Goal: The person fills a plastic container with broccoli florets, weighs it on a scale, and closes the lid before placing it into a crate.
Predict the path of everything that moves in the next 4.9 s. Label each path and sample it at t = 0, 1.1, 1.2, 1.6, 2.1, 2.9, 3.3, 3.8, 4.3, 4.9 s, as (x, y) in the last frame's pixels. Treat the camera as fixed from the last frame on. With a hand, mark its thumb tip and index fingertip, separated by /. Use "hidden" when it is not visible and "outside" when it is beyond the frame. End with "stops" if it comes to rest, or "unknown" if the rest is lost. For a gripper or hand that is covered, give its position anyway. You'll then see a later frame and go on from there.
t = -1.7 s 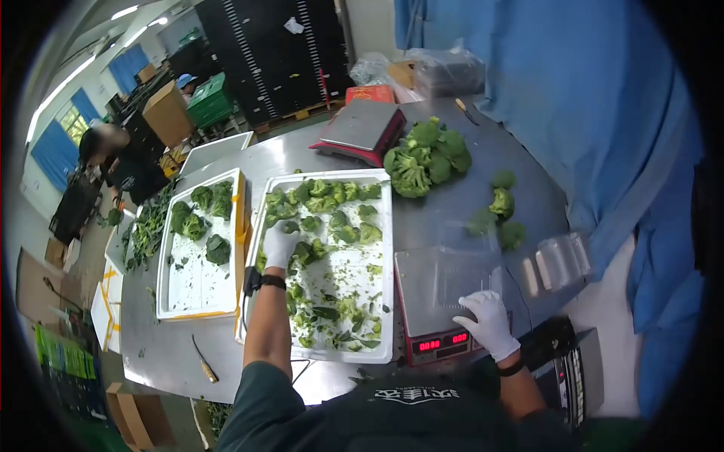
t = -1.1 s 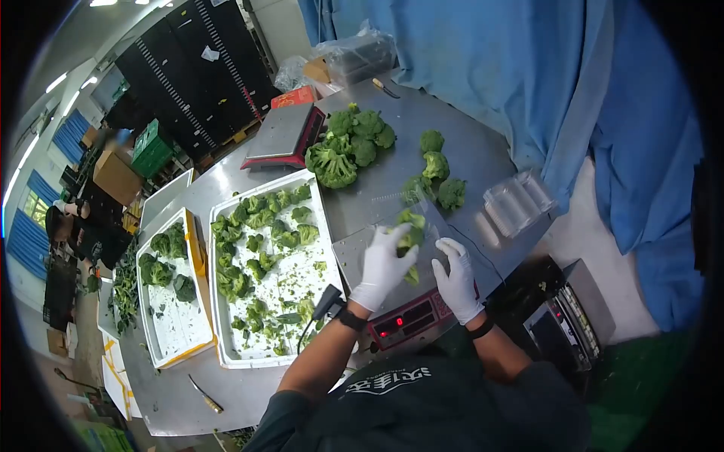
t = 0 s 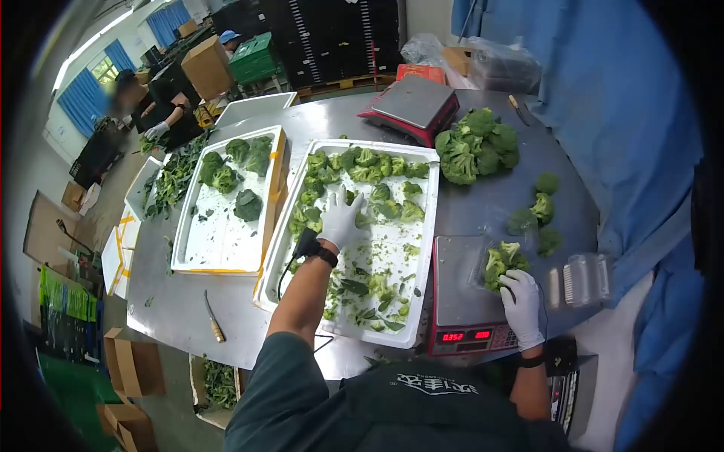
handful of broccoli florets: (354, 207) (504, 264) (505, 264) (495, 269) hidden hidden hidden hidden hidden hidden
handful of broccoli florets: (338, 230) (338, 230) (338, 230) (338, 230) (333, 230) (327, 229) (318, 227) (449, 252) (534, 270) (524, 277)
left hand: (363, 233)/(361, 195) (496, 289)/(494, 249) (494, 286)/(492, 249) (479, 283)/(477, 250) (324, 225)/(316, 203) (332, 234)/(320, 208) (318, 222)/(308, 220) (422, 253)/(429, 241) (508, 280)/(505, 248) (504, 292)/(515, 260)
right hand: (504, 290)/(504, 279) (506, 288)/(513, 273) (507, 286)/(512, 275) (506, 257)/(507, 247) (516, 268)/(519, 253) (533, 288)/(537, 277) (532, 286)/(536, 274) (473, 290)/(488, 258) (532, 267)/(543, 252) (532, 272)/(543, 249)

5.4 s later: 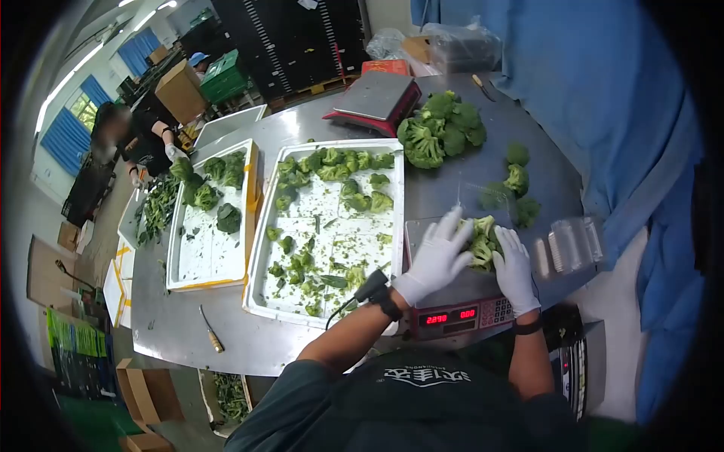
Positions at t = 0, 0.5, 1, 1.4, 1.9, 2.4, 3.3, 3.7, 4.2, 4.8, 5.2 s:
broccoli floret: (358, 201) (360, 201) (507, 257) (493, 257) (491, 259) hidden hidden hidden hidden hidden hidden
broccoli floret: (381, 202) (381, 202) (381, 202) (381, 202) (381, 202) (398, 202) (441, 201) (506, 237) hidden hidden hidden
left hand: (465, 254)/(466, 221) (356, 205)/(355, 196) (489, 277)/(507, 246) (478, 261)/(483, 240) (471, 272)/(475, 258) (399, 212)/(395, 193) (440, 207)/(440, 182) (499, 256)/(514, 234) (485, 251)/(496, 222) (477, 258)/(487, 237) (375, 226)/(373, 205)
right hand: (495, 254)/(499, 229) (516, 257)/(524, 237) (496, 265)/(510, 236) (494, 268)/(499, 249) (503, 266)/(504, 257) (521, 264)/(520, 256) (537, 261)/(536, 252) (528, 259)/(528, 251) (504, 244)/(512, 228) (493, 250)/(495, 233) (529, 243)/(534, 229)

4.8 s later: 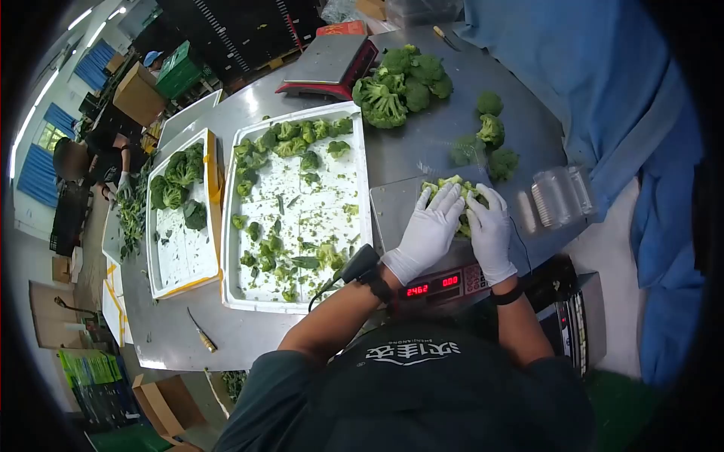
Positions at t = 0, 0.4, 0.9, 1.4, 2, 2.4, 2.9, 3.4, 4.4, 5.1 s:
broccoli floret: (310, 162) (310, 162) (310, 162) (310, 162) (316, 161) (353, 162) (443, 194) (435, 193) (435, 193) hidden
left hand: (451, 222)/(460, 198) (332, 201)/(327, 179) (259, 217)/(257, 207) (253, 181)/(237, 173) (320, 166)/(314, 158) (363, 167)/(352, 159) (439, 212)/(442, 179) (417, 198)/(408, 164) (404, 211)/(411, 207) (424, 230)/(430, 242)
right hand: (469, 212)/(469, 193) (510, 201)/(514, 185) (493, 168)/(497, 160) (488, 168)/(488, 160) (490, 169)/(490, 159) (488, 170)/(489, 161) (482, 172)/(486, 161) (489, 165)/(490, 159) (510, 196)/(497, 174) (497, 229)/(487, 245)

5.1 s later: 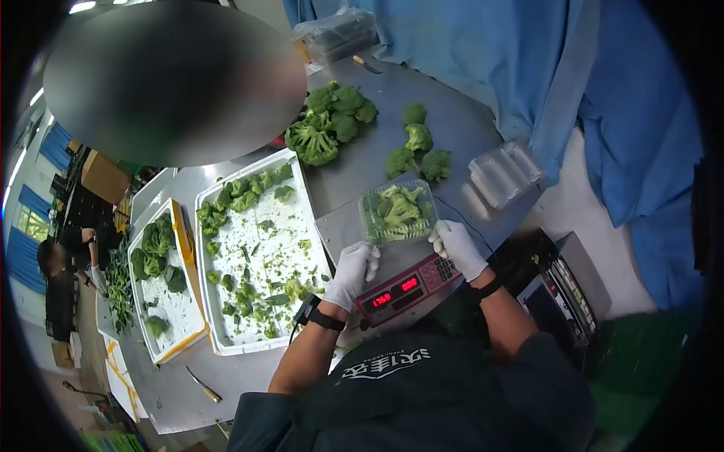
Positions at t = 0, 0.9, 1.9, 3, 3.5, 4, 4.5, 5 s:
clear plastic clamshell container: (398, 211) (534, 411) (517, 413) hidden hidden hidden hidden hidden
clear plastic clamshell container: hidden hidden hidden (504, 172) (517, 146) (381, 223) (378, 237) (369, 218)
handful of broccoli florets: (243, 198) (243, 198) (243, 198) (243, 198) (243, 198) (241, 188) (228, 200) (367, 213)
left hand: (368, 243)/(377, 253) (466, 421)/(476, 415) (455, 380)/(457, 375) (262, 324)/(263, 316) (192, 303)/(177, 293) (264, 198)/(246, 178) (240, 200)/(229, 193) (405, 249)/(396, 218)
right hand: (437, 223)/(432, 241) (534, 420)/(541, 416) (530, 408)/(527, 408) (493, 179)/(492, 179) (516, 146)/(522, 155) (388, 264)/(389, 255) (381, 277)/(382, 262) (405, 232)/(410, 210)

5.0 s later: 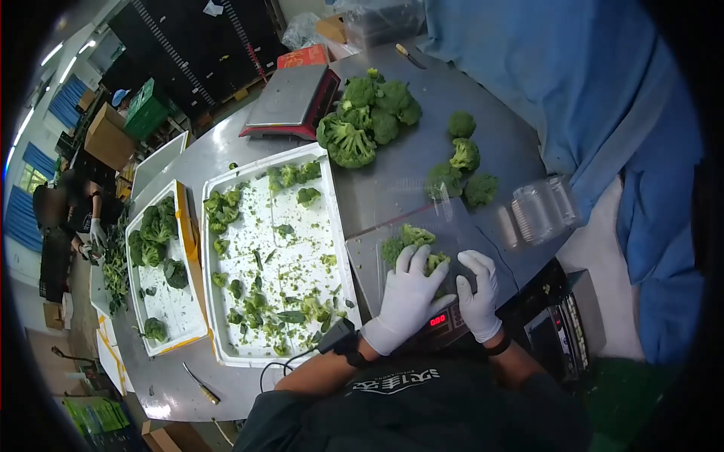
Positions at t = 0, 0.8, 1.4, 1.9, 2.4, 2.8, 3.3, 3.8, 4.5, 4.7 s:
clear plastic clamshell container: (414, 255) (425, 268) (424, 268) (425, 271) (435, 271) (435, 271) (435, 271) (435, 271) (433, 274) (427, 273)
handful of broccoli florets: (412, 247) (414, 271) (416, 270) (418, 271) hidden hidden hidden hidden hidden hidden
handful of broccoli florets: (304, 177) (307, 168) (304, 172) (318, 247) (442, 262) (431, 262) (425, 264) (431, 264) hidden hidden
left hand: (447, 296)/(446, 262) (323, 184)/(312, 159) (302, 175)/(302, 171) (312, 260)/(315, 242) (436, 279)/(444, 240) (438, 303)/(452, 280) (428, 294)/(424, 254) (412, 308)/(413, 298) (422, 309)/(424, 297) (413, 308)/(419, 296)
right hand: (452, 279)/(463, 257) (420, 294)/(426, 261) (425, 290)/(427, 262) (443, 268)/(437, 250) (446, 274)/(453, 240) (449, 261)/(448, 241) (437, 263)/(435, 245) (462, 259)/(460, 243) (425, 268)/(424, 236) (423, 269)/(419, 239)

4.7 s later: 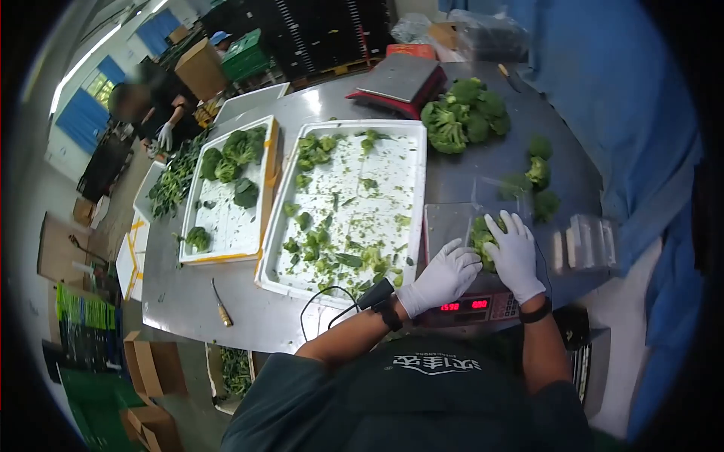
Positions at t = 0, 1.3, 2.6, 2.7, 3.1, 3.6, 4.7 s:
left hand: (470, 275)/(478, 265) (318, 195)/(313, 190) (496, 271)/(510, 248) (493, 271)/(508, 250) (431, 224)/(438, 201) (383, 234)/(387, 221) (319, 219)/(313, 212)
right hand: (486, 245)/(490, 217) (542, 254)/(552, 239) (508, 266)/(516, 248) (508, 265)/(515, 249) (549, 255)/(550, 246) (544, 222)/(544, 212) (543, 213)/(542, 206)

